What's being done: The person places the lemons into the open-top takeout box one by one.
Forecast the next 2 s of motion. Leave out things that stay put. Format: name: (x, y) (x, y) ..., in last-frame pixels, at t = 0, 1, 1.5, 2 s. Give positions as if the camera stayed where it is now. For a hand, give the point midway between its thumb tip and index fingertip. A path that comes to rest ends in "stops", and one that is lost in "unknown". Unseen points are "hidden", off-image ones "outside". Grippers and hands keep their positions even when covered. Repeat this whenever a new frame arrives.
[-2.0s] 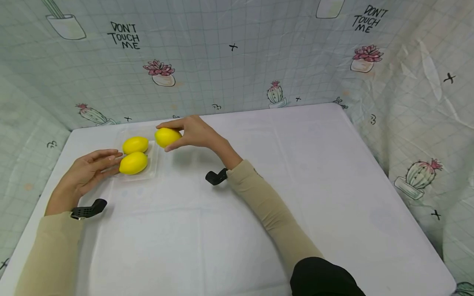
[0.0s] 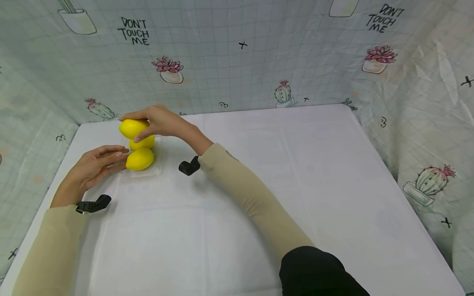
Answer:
yellow lemon: (133, 128) (130, 136) (135, 141) (135, 141)
right hand: (123, 130) (123, 140) (132, 138) (138, 145)

